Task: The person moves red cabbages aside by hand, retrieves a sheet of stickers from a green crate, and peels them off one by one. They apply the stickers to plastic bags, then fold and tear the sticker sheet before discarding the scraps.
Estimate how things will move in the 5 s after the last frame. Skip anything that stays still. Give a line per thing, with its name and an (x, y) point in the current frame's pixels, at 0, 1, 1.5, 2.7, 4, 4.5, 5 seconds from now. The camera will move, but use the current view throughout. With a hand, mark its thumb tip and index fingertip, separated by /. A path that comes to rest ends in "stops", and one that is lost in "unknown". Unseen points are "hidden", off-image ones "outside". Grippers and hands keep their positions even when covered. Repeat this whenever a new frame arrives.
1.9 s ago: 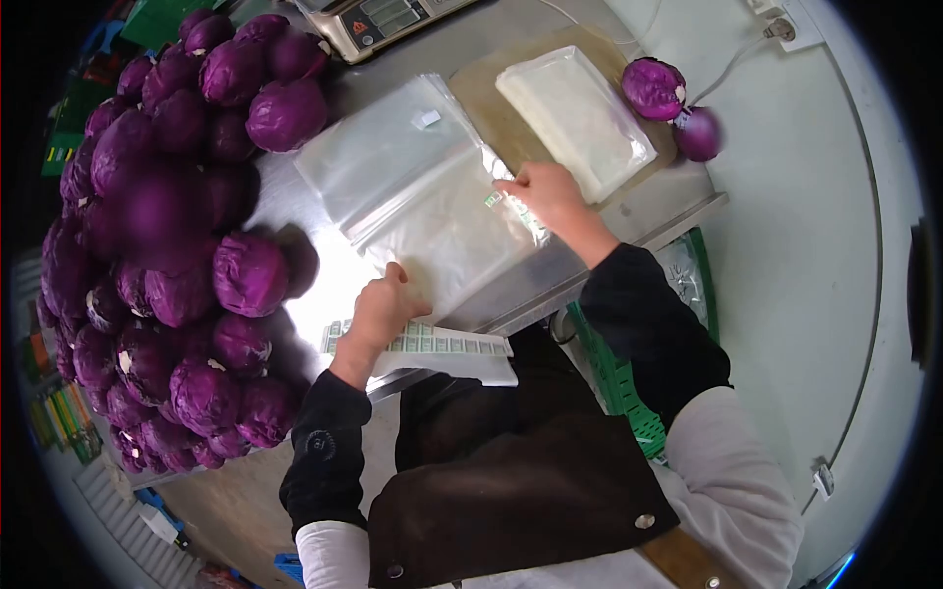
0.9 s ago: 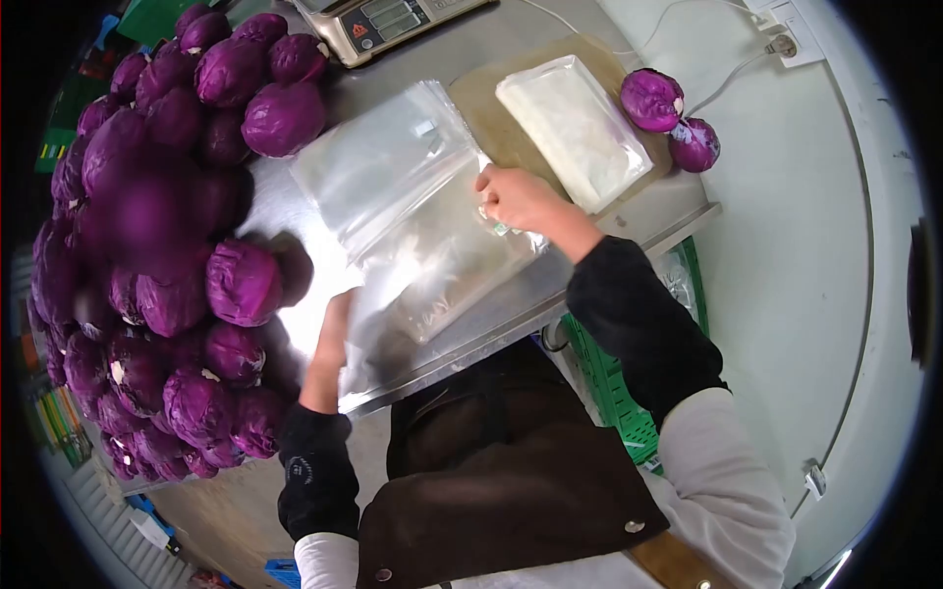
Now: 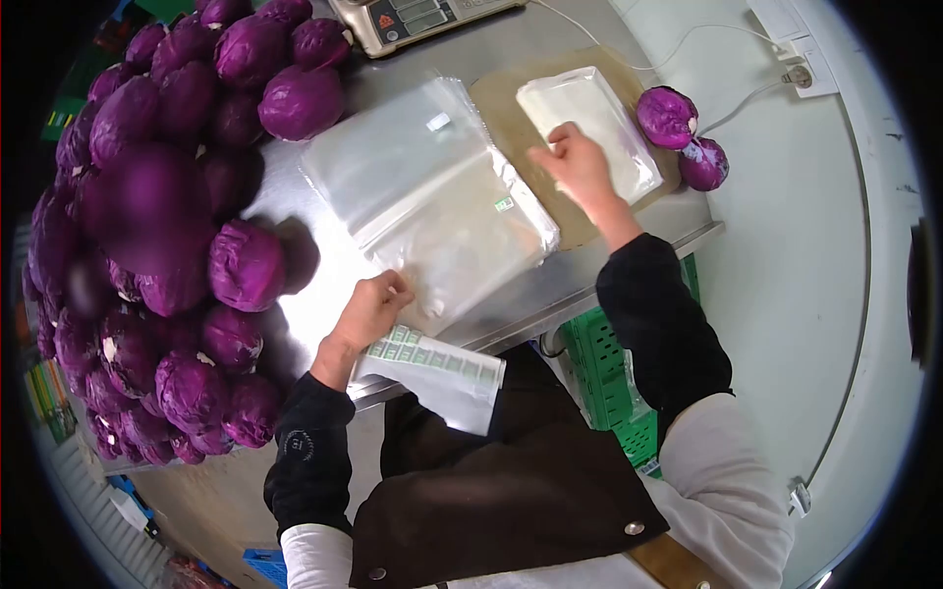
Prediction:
white sheet of green stickers: (439, 371) (435, 358) (455, 355) (483, 389) (454, 376) (442, 355) (467, 346)
left hand: (411, 301)/(404, 296) (390, 273)/(395, 272) (399, 284)/(389, 268) (448, 382)/(448, 366) (421, 287)/(422, 301) (395, 274)/(399, 271) (421, 292)/(414, 285)
right hand: (533, 164)/(546, 152) (525, 154)/(534, 142) (443, 325)/(435, 285) (456, 367)/(467, 352) (503, 206)/(503, 209) (562, 153)/(557, 171) (519, 178)/(538, 168)

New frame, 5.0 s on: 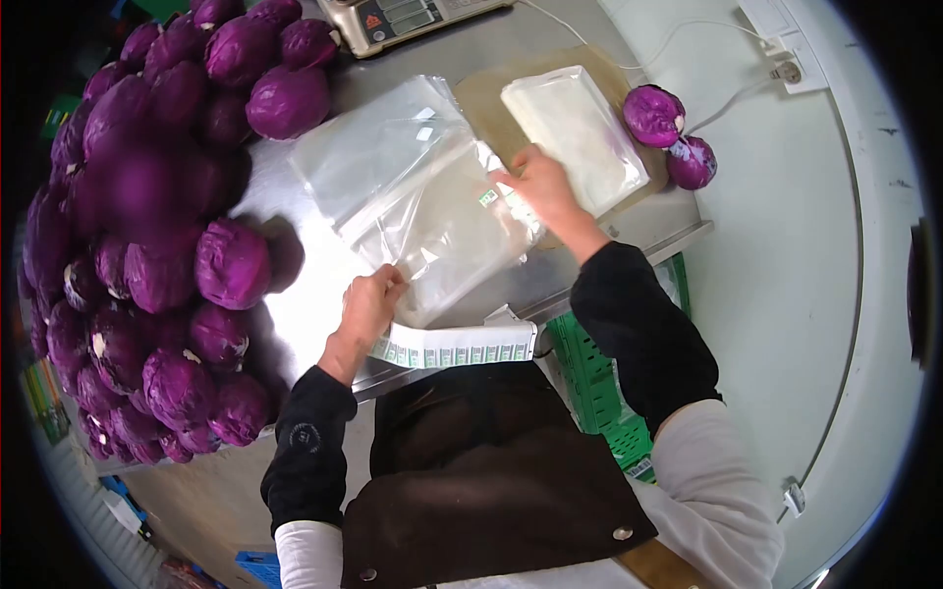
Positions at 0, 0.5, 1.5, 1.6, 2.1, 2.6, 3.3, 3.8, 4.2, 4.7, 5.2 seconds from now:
white sheet of green stickers: (449, 345) (439, 339) (442, 336) (439, 332) (392, 291) (453, 347) (460, 326) (391, 302) (458, 354) (451, 341) (477, 349)
clear plastic bags: (446, 236) (439, 227) (449, 224) (449, 221) (446, 218) (454, 221) (448, 216) (449, 216) (477, 220) stops
left hand: (404, 290)/(396, 283) (411, 300)/(400, 296) (414, 288)/(405, 281) (416, 288)/(406, 281) (362, 268)/(369, 268) (418, 282)/(408, 275) (420, 282)/(416, 272) (353, 248)/(358, 247) (354, 279)/(357, 251) (404, 311)/(398, 319) (417, 304)/(417, 320)
right hand: (502, 176)/(521, 166) (485, 199)/(495, 175) (542, 148)/(542, 155) (542, 148)/(543, 154) (515, 188)/(510, 179) (493, 182)/(502, 158) (496, 175)/(493, 160) (467, 205)/(458, 200) (434, 336)/(439, 323) (480, 330)/(481, 316) (440, 304)/(457, 293)

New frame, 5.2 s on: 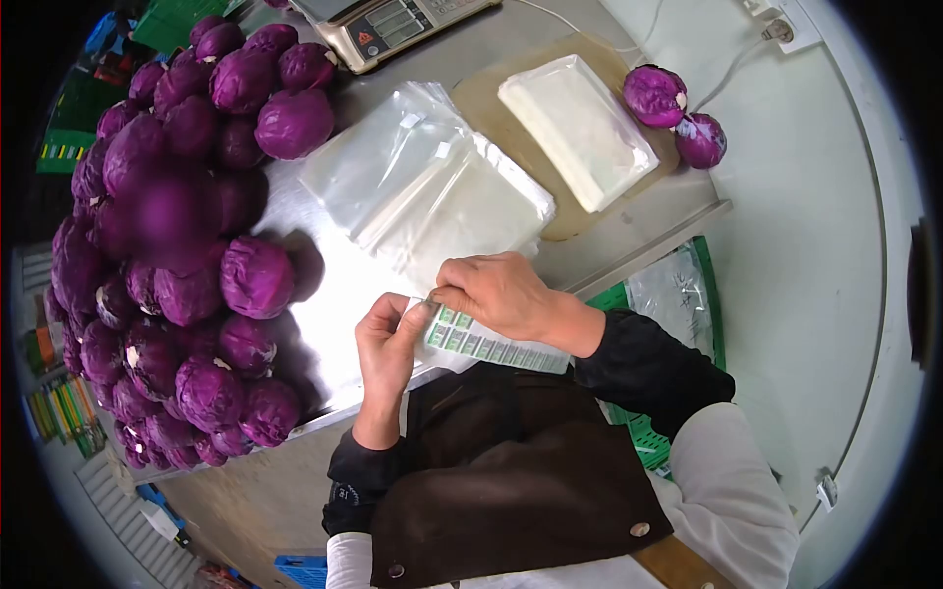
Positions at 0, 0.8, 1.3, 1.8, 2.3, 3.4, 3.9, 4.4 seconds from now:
white sheet of green stickers: (479, 343) (453, 342) (448, 337) (464, 350) (438, 355) (388, 339) (399, 345) (396, 362)
clear plastic bags: (464, 211) (464, 211) (464, 211) (458, 219) (452, 215) (453, 222) (415, 245) (426, 245)
left hand: (420, 303)/(421, 318) (387, 282)/(405, 305) (364, 277)/(383, 300) (436, 284)/(423, 280) (424, 289)/(416, 284) (312, 247)/(326, 241) (330, 271)/(328, 278) (247, 330)/(266, 319)
right hand: (439, 301)/(457, 289) (425, 302)/(449, 296) (503, 188)/(508, 196) (504, 168)/(523, 171) (490, 186)/(503, 177) (526, 141)/(530, 139) (485, 225)/(501, 193) (474, 365)/(461, 310)

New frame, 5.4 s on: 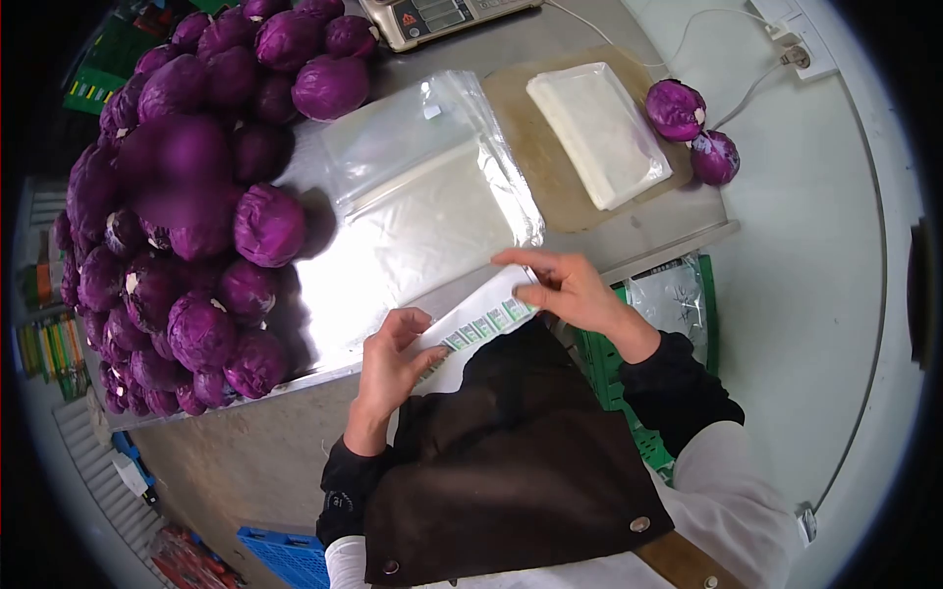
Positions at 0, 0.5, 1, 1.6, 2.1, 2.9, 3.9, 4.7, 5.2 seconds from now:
white sheet of green stickers: (471, 325) (477, 339) (468, 344) (454, 358) (453, 369) (409, 346) (355, 304) (403, 337) (349, 278)
left hand: (445, 350)/(425, 323) (427, 351)/(421, 346) (430, 345)/(417, 329) (409, 331)/(406, 337) (417, 329)/(413, 339) (396, 280)/(385, 263) (335, 238)/(342, 242) (391, 281)/(384, 282) (318, 230)/(327, 237)
right hand: (521, 280)/(507, 261) (516, 294)/(512, 275) (502, 302)/(503, 287) (492, 291)/(483, 283) (442, 327)/(459, 306) (487, 186)/(514, 188) (499, 170)/(504, 165) (477, 186)/(476, 170) (511, 148)/(509, 132)

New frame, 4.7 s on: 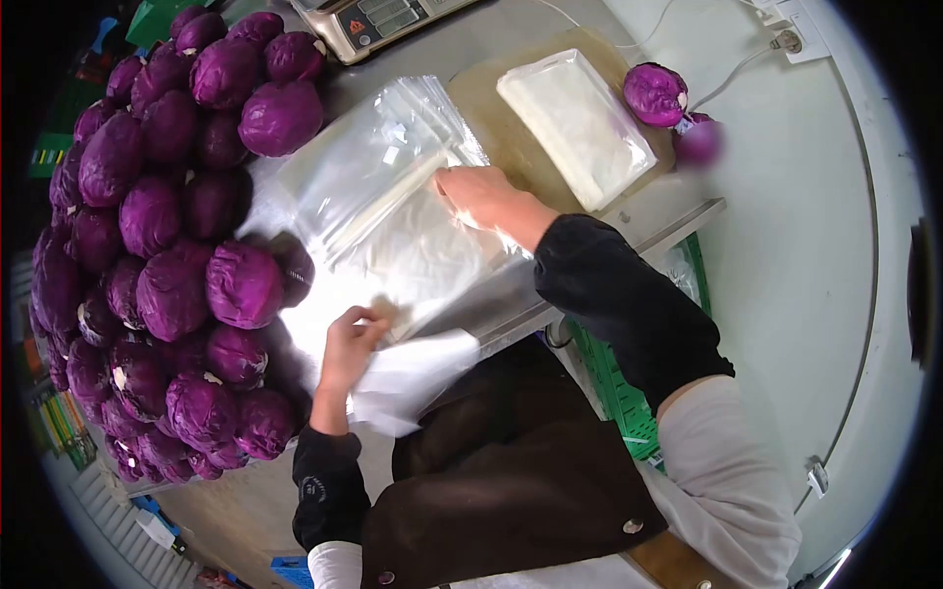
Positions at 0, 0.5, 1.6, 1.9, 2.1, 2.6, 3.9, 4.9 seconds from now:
white sheet of green stickers: (410, 378) (342, 329) (439, 366) (478, 366) (478, 367) (471, 382) (469, 388) (421, 367)
left hand: (386, 324)/(378, 324) (298, 283)/(309, 290) (378, 295)/(367, 284) (408, 370)/(397, 341) (408, 373)/(397, 344) (409, 375)/(406, 366) (393, 359)/(403, 358) (384, 301)/(374, 301)
right hand: (459, 206)/(455, 187) (494, 165)/(489, 147) (421, 359)/(419, 328) (473, 353)/(469, 318) (488, 342)/(485, 320) (509, 350)/(516, 336) (434, 365)/(448, 347) (514, 144)/(511, 165)

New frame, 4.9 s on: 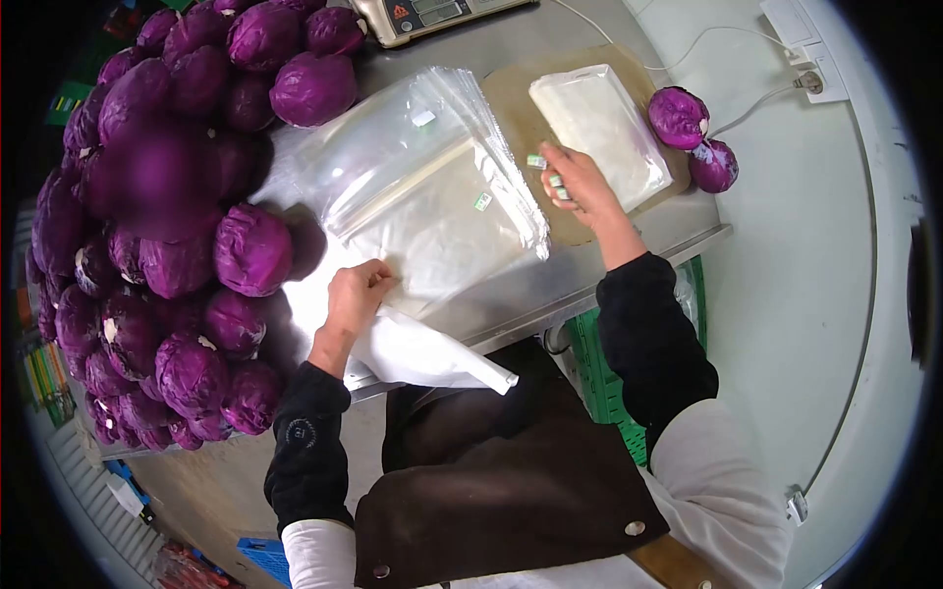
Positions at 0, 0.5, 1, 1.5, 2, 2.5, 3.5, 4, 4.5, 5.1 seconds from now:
white sheet of green stickers: (424, 355) (404, 366) (450, 374) (424, 369) (453, 370) (458, 371) (455, 369) (433, 340) (474, 341) (483, 354)
left hand: (395, 285)/(384, 283) (378, 267)/(383, 268) (399, 287)/(391, 281) (378, 263)/(382, 268) (396, 277)/(390, 274) (400, 294)/(397, 283) (401, 277)/(399, 278) (332, 237)/(329, 228) (375, 298)/(371, 266) (398, 301)/(393, 286)
right hand: (545, 145)/(538, 165) (553, 143)/(545, 161) (499, 186)/(516, 162) (539, 150)/(541, 153) (493, 180)/(508, 158) (475, 190)/(472, 171) (495, 171)/(503, 148) (493, 172)/(491, 165) (447, 314)/(456, 297) (483, 329)/(489, 314)

